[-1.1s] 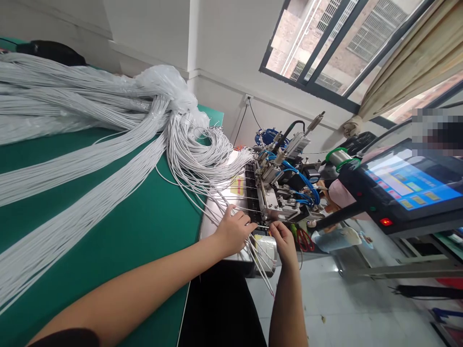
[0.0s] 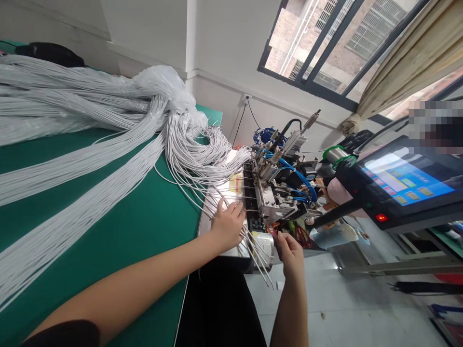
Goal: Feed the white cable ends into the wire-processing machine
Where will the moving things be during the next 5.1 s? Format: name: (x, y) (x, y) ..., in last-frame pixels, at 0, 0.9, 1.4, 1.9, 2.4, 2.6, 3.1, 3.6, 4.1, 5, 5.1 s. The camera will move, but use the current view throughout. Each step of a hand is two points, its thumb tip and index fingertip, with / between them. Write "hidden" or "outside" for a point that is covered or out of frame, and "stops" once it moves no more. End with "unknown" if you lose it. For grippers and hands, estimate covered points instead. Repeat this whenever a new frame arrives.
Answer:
white cable: hidden (260, 230) (260, 224) (257, 223) (256, 224) (249, 208) stops
white cable: hidden hidden hidden hidden hidden hidden (252, 247) (260, 230) (260, 229) (259, 224) (259, 224)
left hand: (240, 231)/(246, 214) (248, 225)/(253, 228) (241, 226)/(253, 224) (238, 229)/(250, 223) (238, 229)/(247, 223) (238, 229)/(246, 224) (242, 228)/(253, 222) (252, 227)/(255, 224) (246, 224)/(246, 228) (243, 225)/(254, 224) (242, 224)/(254, 223)
right hand: (279, 234)/(277, 242) (275, 231)/(273, 233) (269, 223)/(268, 230) (267, 224)/(271, 232) (271, 227)/(269, 235) (279, 237)/(277, 243) (259, 250)/(258, 254) (272, 233)/(270, 235) (273, 231)/(273, 231) (267, 223)/(269, 231) (267, 223)/(269, 231)

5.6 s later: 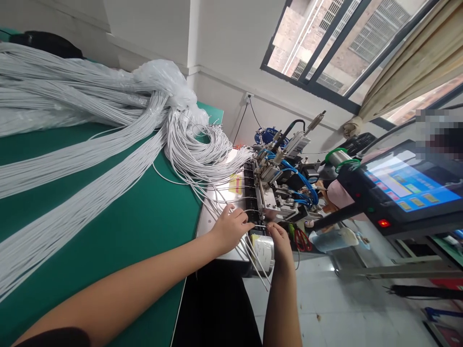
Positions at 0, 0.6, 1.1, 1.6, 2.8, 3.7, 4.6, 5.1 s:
white cable: hidden hidden (271, 247) (269, 236) (263, 226) (258, 225) hidden hidden
white cable: hidden hidden hidden hidden (248, 253) (243, 256) (257, 251) (268, 238)
white cable: hidden hidden hidden hidden (252, 260) (248, 265) (255, 268) (257, 272)
left hand: (239, 229)/(252, 225) (242, 227)/(253, 223) (256, 241)/(265, 235) (253, 243)/(266, 235) (243, 229)/(259, 225) (242, 230)/(255, 226) (251, 230)/(259, 228) (257, 239)/(267, 238)
right hand: (267, 225)/(270, 234) (284, 243)/(280, 251) (289, 265)/(281, 251) (283, 233)/(276, 233) (270, 226)/(268, 233) (278, 233)/(271, 240) (272, 265)/(269, 274) (281, 237)/(274, 239)

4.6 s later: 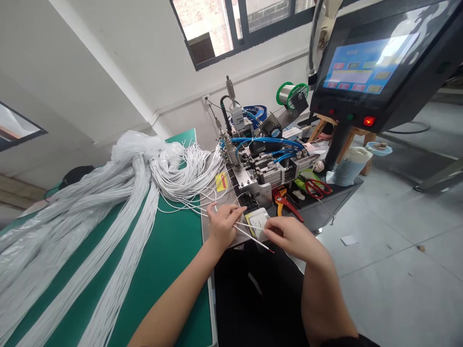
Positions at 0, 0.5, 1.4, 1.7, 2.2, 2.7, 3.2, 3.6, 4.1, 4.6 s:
white cable: (252, 227) (255, 211) (255, 204) (253, 203) (252, 204) (242, 202) (232, 200) stops
white cable: (257, 241) (256, 243) (258, 235) (258, 234) (259, 233) (258, 237) (258, 216) (257, 212) (252, 204) (251, 205)
left hand: (239, 213)/(246, 207) (245, 218)/(253, 212) (241, 213)/(251, 206) (239, 215)/(250, 204) (239, 215)/(250, 206) (237, 213)/(240, 202) (245, 218)/(252, 212) (245, 222)/(255, 214) (236, 216)/(249, 206) (236, 215)/(247, 206)
right hand: (266, 231)/(269, 240) (263, 204)/(263, 208) (262, 202)/(261, 204) (262, 198)/(262, 204) (259, 199)/(264, 205) (271, 214)/(275, 226) (274, 214)/(273, 221) (264, 204)/(267, 210) (260, 200)/(263, 206) (259, 200)/(264, 207)

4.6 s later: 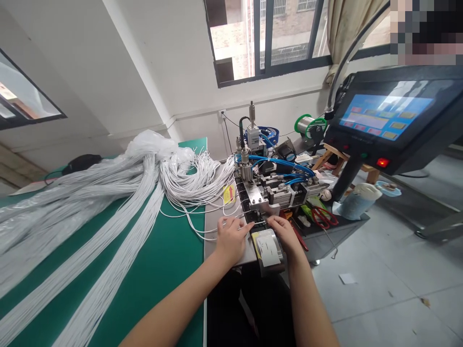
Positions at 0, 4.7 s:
white cable: (258, 224) (234, 221)
left hand: (241, 232)/(254, 224) (228, 167)/(224, 167)

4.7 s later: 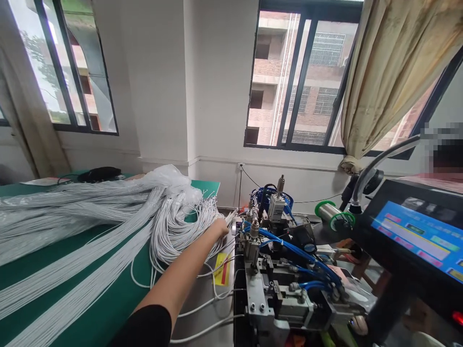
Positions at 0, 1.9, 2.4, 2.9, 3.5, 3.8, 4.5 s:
bunch of white cables with connectors: (221, 229) (198, 250) (201, 252) stops
left hand: (230, 225)/(226, 223) (199, 240)/(216, 245) (208, 243)/(220, 246) (210, 243)/(220, 244) (209, 243)/(218, 244) (210, 247)/(220, 247) (212, 250)/(221, 250)

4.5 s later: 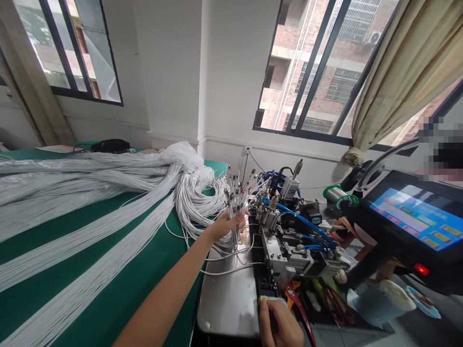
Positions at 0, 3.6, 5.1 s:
bunch of white cables with connectors: (231, 218) (220, 199) (220, 199)
bundle of long white cables: (119, 255) (83, 279) (157, 226)
left hand: (246, 214)/(249, 216) (128, 263)/(126, 237) (166, 215)/(161, 209)
right hand: (264, 306)/(260, 312) (258, 300)/(260, 300) unknown

